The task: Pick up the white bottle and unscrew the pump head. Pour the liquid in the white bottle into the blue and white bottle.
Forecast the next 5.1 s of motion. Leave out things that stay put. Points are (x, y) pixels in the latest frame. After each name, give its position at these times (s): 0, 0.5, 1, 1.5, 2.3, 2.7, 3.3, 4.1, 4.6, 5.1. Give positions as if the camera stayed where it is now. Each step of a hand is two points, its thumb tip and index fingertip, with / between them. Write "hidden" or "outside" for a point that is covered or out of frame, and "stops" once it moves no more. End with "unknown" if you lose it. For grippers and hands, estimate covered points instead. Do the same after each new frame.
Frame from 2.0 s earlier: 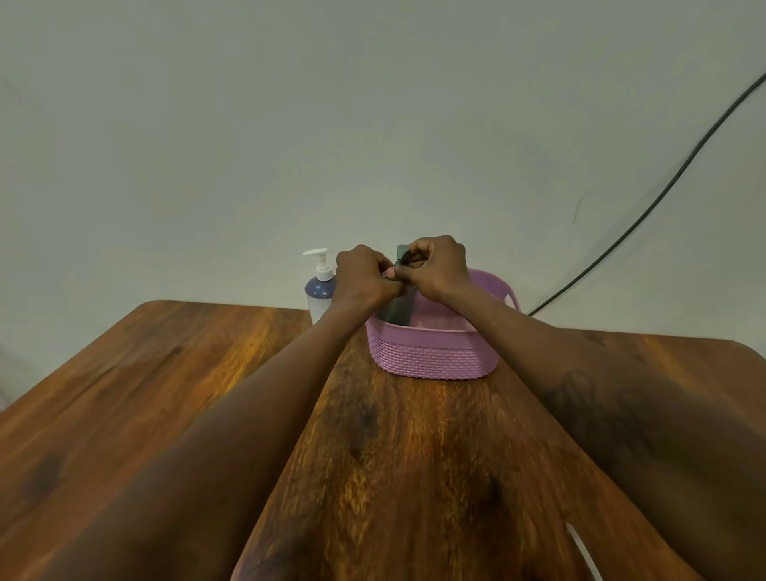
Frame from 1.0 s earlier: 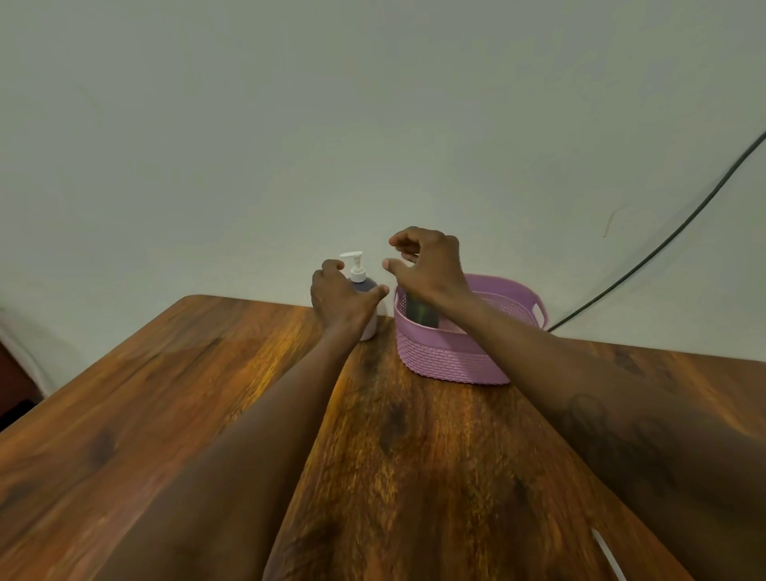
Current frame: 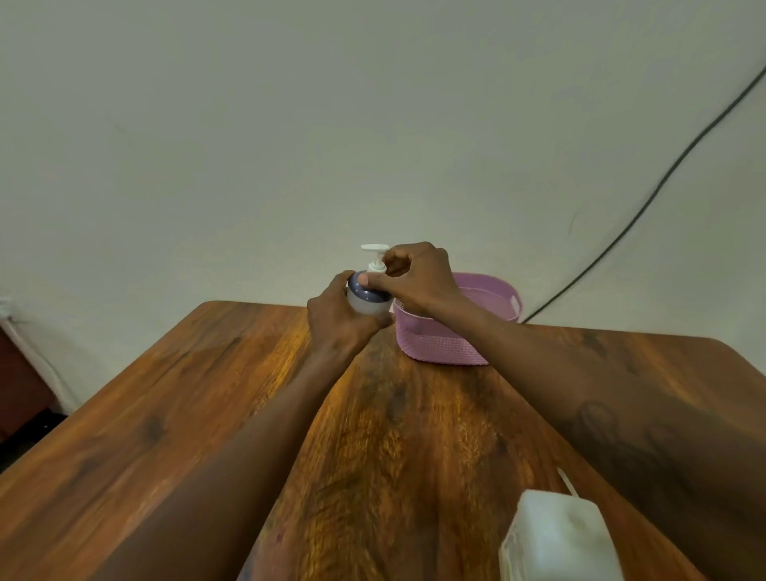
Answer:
blue and white bottle: (370, 304) (376, 458) outside outside outside outside outside outside outside outside
white pump head with short tube: (377, 259) (391, 368) (425, 538) outside outside outside outside stops
white rectangular bottle: (559, 541) (559, 541) (559, 541) (559, 541) (559, 541) (559, 541) (559, 541) (551, 560) (590, 501) (582, 485)
left hand: (396, 306)/(363, 278) (429, 493)/(378, 408) outside/(395, 534) outside outside/(324, 528) outside/(331, 539) outside/(345, 529) outside/(440, 507) outside/(479, 544) outside/(481, 547)
right hand: (363, 277)/(376, 268) (382, 399)/(382, 377) (427, 558)/(412, 484) outside/(430, 488) (477, 568)/(487, 493) outside outside/(423, 560) outside/(566, 483) (565, 573)/(605, 457) (568, 543)/(597, 454)

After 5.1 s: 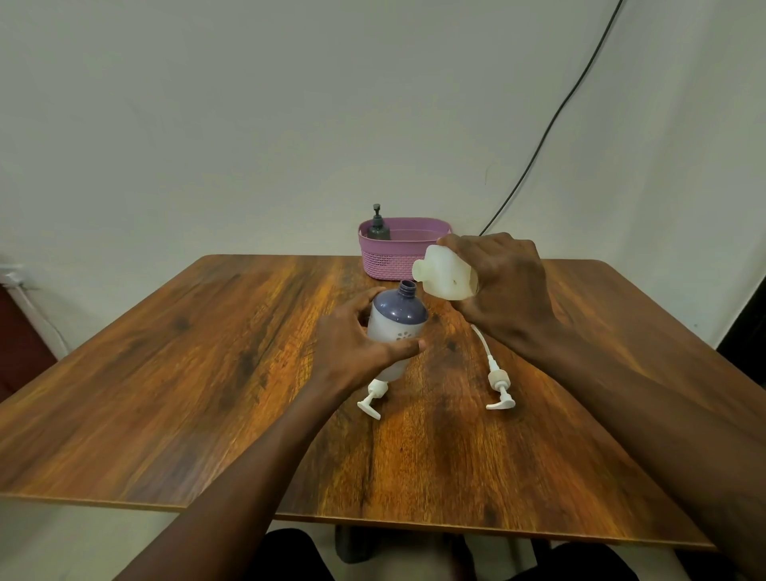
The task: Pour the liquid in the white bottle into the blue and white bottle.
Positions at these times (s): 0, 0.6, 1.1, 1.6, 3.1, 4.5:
blue and white bottle: (395, 329) (393, 331) (391, 332) (389, 337) (386, 341) (387, 344)
left hand: (425, 339)/(394, 288) (422, 340)/(393, 291) (418, 340)/(389, 289) (416, 345)/(387, 294) (414, 350)/(387, 298) (410, 353)/(384, 304)
right hand: (444, 297)/(450, 240) (447, 295)/(445, 241) (453, 296)/(441, 241) (452, 293)/(441, 239) (456, 287)/(436, 237) (458, 287)/(433, 242)

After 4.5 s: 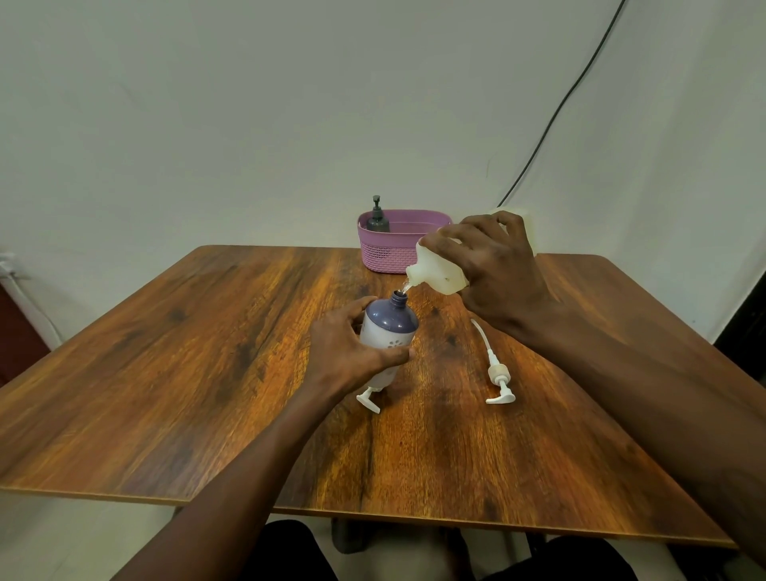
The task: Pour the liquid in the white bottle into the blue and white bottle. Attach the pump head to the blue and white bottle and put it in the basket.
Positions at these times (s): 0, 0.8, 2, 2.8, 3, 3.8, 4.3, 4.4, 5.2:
blue and white bottle: (388, 338) (388, 341) (391, 342) (378, 334) (377, 333) (323, 348) (324, 353) (332, 355) (356, 340)
white pump head with short tube: (369, 394) (369, 394) (369, 394) (369, 394) (369, 394) (370, 382) (361, 263) (366, 244) (363, 262)
white rectangular bottle: (461, 256) (461, 256) (462, 251) (452, 334) (456, 334) (454, 345) stops
left hand: (411, 347)/(384, 297) (412, 350)/(387, 301) (414, 350)/(390, 302) (404, 342)/(370, 294) (403, 341)/(369, 295) (345, 355)/(315, 310) (346, 362)/(320, 319) (355, 364)/(329, 321) (382, 350)/(351, 303)
right hand: (461, 281)/(436, 235) (457, 284)/(434, 241) (452, 279)/(421, 249) (439, 337)/(456, 286) (445, 336)/(462, 288) (392, 391)/(362, 375) (376, 273)/(378, 246) (379, 255)/(387, 225) (374, 279)/(372, 247)

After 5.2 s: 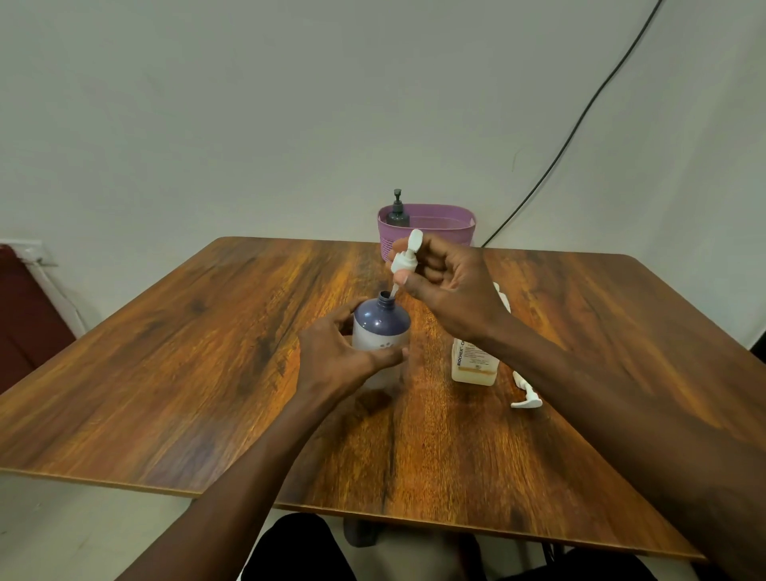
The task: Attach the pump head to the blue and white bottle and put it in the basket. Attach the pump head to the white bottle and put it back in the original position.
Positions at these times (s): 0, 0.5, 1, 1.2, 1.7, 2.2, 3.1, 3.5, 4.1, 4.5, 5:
blue and white bottle: (381, 339) (407, 334) (421, 321) (417, 314) (422, 315) (427, 315) (436, 198) (447, 186) (446, 225) (446, 221) (454, 218)
white pump head with short tube: (405, 262) (426, 271) (442, 251) (437, 249) (437, 244) (445, 243) (447, 145) (452, 148) (449, 200) (449, 200) (457, 197)
left hand: (409, 351)/(376, 301) (438, 341)/(409, 292) (456, 327)/(424, 278) (452, 320)/(420, 275) (461, 321)/(428, 271) (463, 319)/(429, 271) (463, 192)/(435, 165) (466, 184)/(444, 169) (452, 230)/(440, 225) (452, 220)/(434, 199) (464, 235)/(448, 230)
right hand: (402, 276)/(400, 243) (394, 287)/(423, 278) (405, 263)/(434, 225) (417, 271)/(432, 215) (425, 263)/(431, 220) (420, 261)/(420, 233) (435, 163)/(444, 149) (442, 165)/(450, 157) (440, 213)/(451, 211) (451, 212)/(461, 200) (472, 233)/(479, 219)

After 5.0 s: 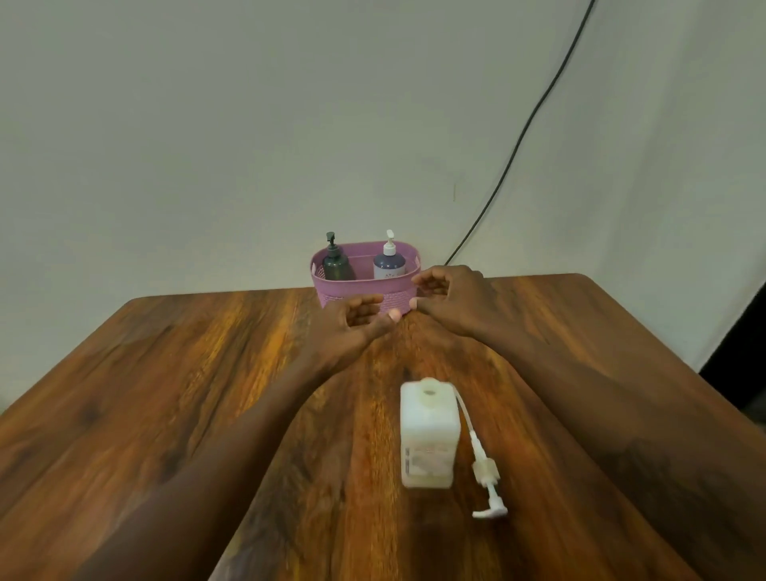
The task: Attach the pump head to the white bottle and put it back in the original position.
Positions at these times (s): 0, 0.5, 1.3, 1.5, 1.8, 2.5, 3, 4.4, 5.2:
white rectangular bottle: (429, 434) (425, 423) (380, 400) (358, 397) (365, 403) (398, 401) (419, 401) (420, 385) (426, 362)
white pump head with long tube: (485, 470) (485, 470) (440, 396) (434, 322) (449, 252) (426, 287) (437, 301) (430, 284) (444, 277)
left hand: (397, 314)/(383, 298) (446, 438)/(426, 369) (396, 424)/(363, 360) (379, 419)/(341, 360) (387, 419)/(352, 366) (425, 424)/(389, 350) (458, 414)/(417, 343) (462, 406)/(424, 332) (468, 376)/(429, 301)
right hand: (411, 299)/(417, 278) (465, 389)/(450, 388) (457, 419)/(434, 402) (439, 359)/(436, 320) (455, 287)/(458, 248) (425, 329)/(424, 291) (396, 345)/(448, 335) (409, 333)/(450, 318) (435, 318)/(461, 282)

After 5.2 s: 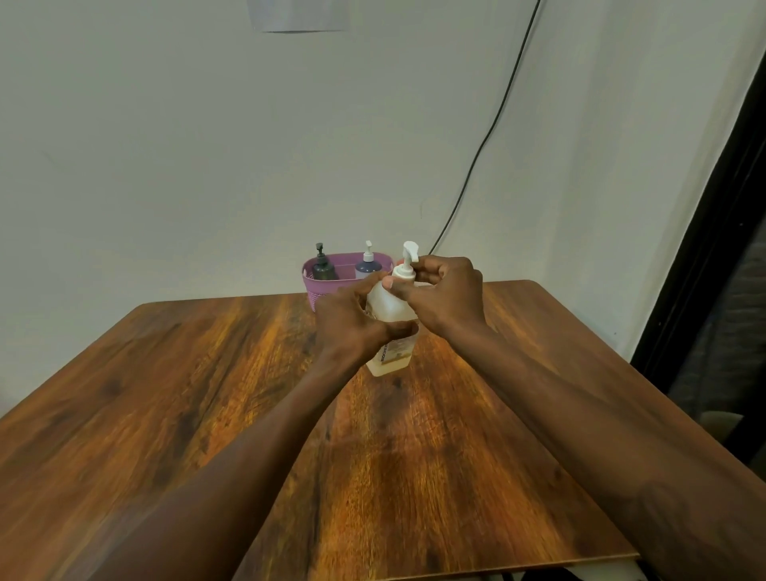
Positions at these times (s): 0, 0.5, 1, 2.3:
white rectangular bottle: (391, 326) (414, 313) (427, 294) (447, 259)
white pump head with long tube: (406, 266) (415, 251) (425, 239) (448, 236)
left hand: (414, 318)/(388, 270) (427, 304)/(410, 266) (435, 286)/(418, 254) (442, 261)/(437, 246)
right hand: (389, 275)/(409, 256) (418, 237)/(430, 216) (417, 226)/(425, 206) (435, 250)/(445, 238)

